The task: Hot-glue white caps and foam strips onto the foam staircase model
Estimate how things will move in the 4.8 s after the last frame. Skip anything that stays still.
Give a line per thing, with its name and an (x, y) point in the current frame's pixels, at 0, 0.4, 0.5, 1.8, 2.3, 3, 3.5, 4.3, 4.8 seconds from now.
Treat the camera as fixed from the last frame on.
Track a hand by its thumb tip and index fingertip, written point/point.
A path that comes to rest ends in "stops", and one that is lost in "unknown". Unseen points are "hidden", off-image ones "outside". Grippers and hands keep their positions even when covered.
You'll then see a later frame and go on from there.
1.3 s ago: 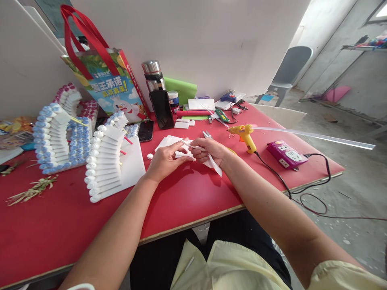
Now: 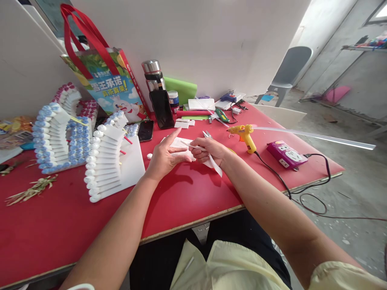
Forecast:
left hand: (194, 158)/(183, 130) (168, 132)/(164, 126) (169, 131)/(161, 132) (191, 144)/(189, 152) (189, 153)/(189, 160) (188, 147)/(188, 159) (188, 151)/(186, 160) (186, 147)/(188, 156) (184, 148)/(183, 154)
right hand: (190, 144)/(192, 148) (192, 143)/(194, 146) (192, 143)/(195, 146) (192, 148)/(195, 153) (191, 151)/(194, 156) (191, 150)/(194, 157) (190, 153)/(193, 158) (191, 149)/(194, 156) (188, 149)/(188, 151)

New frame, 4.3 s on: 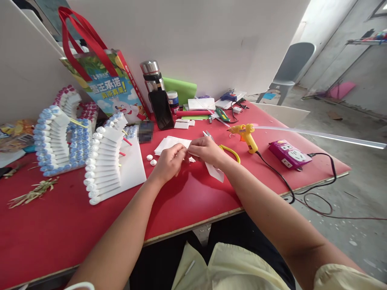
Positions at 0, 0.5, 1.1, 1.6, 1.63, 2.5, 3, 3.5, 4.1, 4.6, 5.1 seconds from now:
white tissue sheet with a twisted tip: (213, 170) (210, 170) (207, 166) (208, 167) (209, 167) (200, 168) (206, 171) (201, 165) (204, 165) (199, 162) (203, 161)
left hand: (186, 148)/(188, 157) (183, 149)/(183, 155) (186, 151)/(185, 158) (191, 147)/(194, 148) (190, 146)/(193, 148) (185, 145)/(189, 145) (187, 147)/(190, 149) (184, 145)/(188, 147) (188, 147)/(191, 149) (184, 146)/(186, 149) (183, 146)/(188, 146)
right hand: (191, 150)/(194, 157) (188, 149)/(188, 152) (188, 151)/(191, 154) (190, 147)/(191, 148) (190, 147)/(191, 148) (187, 143)/(186, 149) (189, 148)/(193, 151) (185, 143)/(190, 149) (189, 149)/(193, 147) (186, 143)/(190, 149) (186, 140)/(184, 150)

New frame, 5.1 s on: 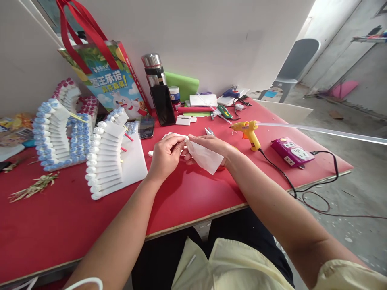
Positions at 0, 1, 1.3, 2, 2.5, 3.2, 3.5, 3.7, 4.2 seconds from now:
white tissue sheet with a twisted tip: (205, 157) (203, 161) (200, 160) (197, 161) (197, 160) (203, 157) (206, 159) (207, 161) (203, 161)
right hand: (188, 136)/(185, 146) (188, 145)/(192, 150) (187, 142)/(198, 148) (190, 141)/(195, 149) (187, 138)/(191, 145) (189, 135)/(188, 143) (186, 139)/(189, 146) (185, 141)/(189, 146) (187, 143)/(185, 144)

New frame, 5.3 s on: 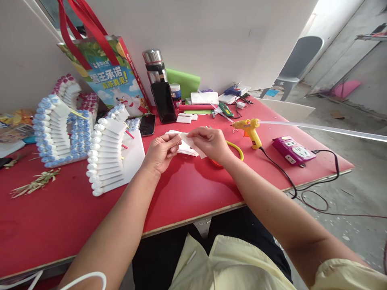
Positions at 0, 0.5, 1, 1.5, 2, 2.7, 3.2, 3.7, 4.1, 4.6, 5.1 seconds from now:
white tissue sheet with a twisted tip: (194, 147) (199, 156) (202, 155) (197, 158) (200, 156) (201, 156) (203, 152) (208, 155) (190, 144) (203, 156) (191, 147)
left hand: (184, 138)/(181, 139) (190, 140)/(189, 138) (190, 138)/(189, 138) (188, 138)/(190, 139) (191, 141)/(194, 137) (190, 139)/(190, 137) (191, 139)/(189, 136) (190, 138)/(188, 136) (190, 138)/(187, 136) (189, 139)/(193, 135) (192, 139)/(193, 137)
right hand: (195, 138)/(189, 138) (190, 135)/(186, 139) (188, 140)/(189, 144) (191, 139)/(193, 145) (191, 137)/(194, 142) (187, 138)/(195, 141) (191, 133)/(188, 141) (187, 137)/(193, 143) stops

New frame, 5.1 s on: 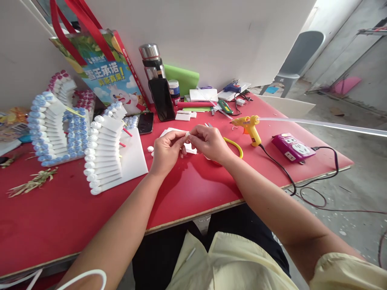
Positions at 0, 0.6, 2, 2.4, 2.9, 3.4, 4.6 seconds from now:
white tissue sheet with a twisted tip: (189, 144) (205, 151) (197, 147) (198, 148) (192, 146) (195, 148) (198, 148)
right hand: (189, 137)/(191, 142) (185, 135)/(192, 141) (189, 125)/(187, 141) (189, 133)/(188, 138) (187, 132)/(192, 137) (188, 135)/(192, 139) (190, 137)/(189, 141)

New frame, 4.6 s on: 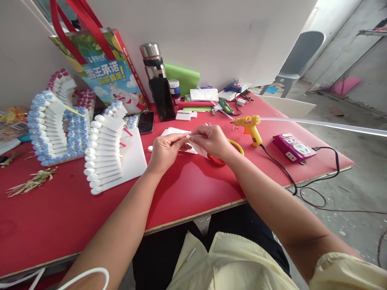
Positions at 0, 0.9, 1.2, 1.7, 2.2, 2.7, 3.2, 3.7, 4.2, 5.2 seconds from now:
white tissue sheet with a twisted tip: (199, 148) (201, 140) (200, 145) (192, 142) (189, 143) (191, 145) (193, 143) (192, 142) (191, 143) (199, 141)
left hand: (192, 139)/(191, 135) (189, 137)/(187, 135) (191, 139)/(188, 137) (189, 135)/(186, 134) (190, 141)/(183, 136) (190, 140)/(187, 135) (189, 136)/(191, 131) (190, 136)/(189, 134) stops
right hand: (191, 137)/(190, 141) (195, 122)/(191, 139) (192, 132)/(190, 140) (190, 136)/(192, 140) (189, 138)/(190, 143) (187, 138)/(189, 143) (190, 136)/(192, 140) (191, 136)/(193, 140) (192, 139)/(192, 142) (193, 141)/(189, 139)

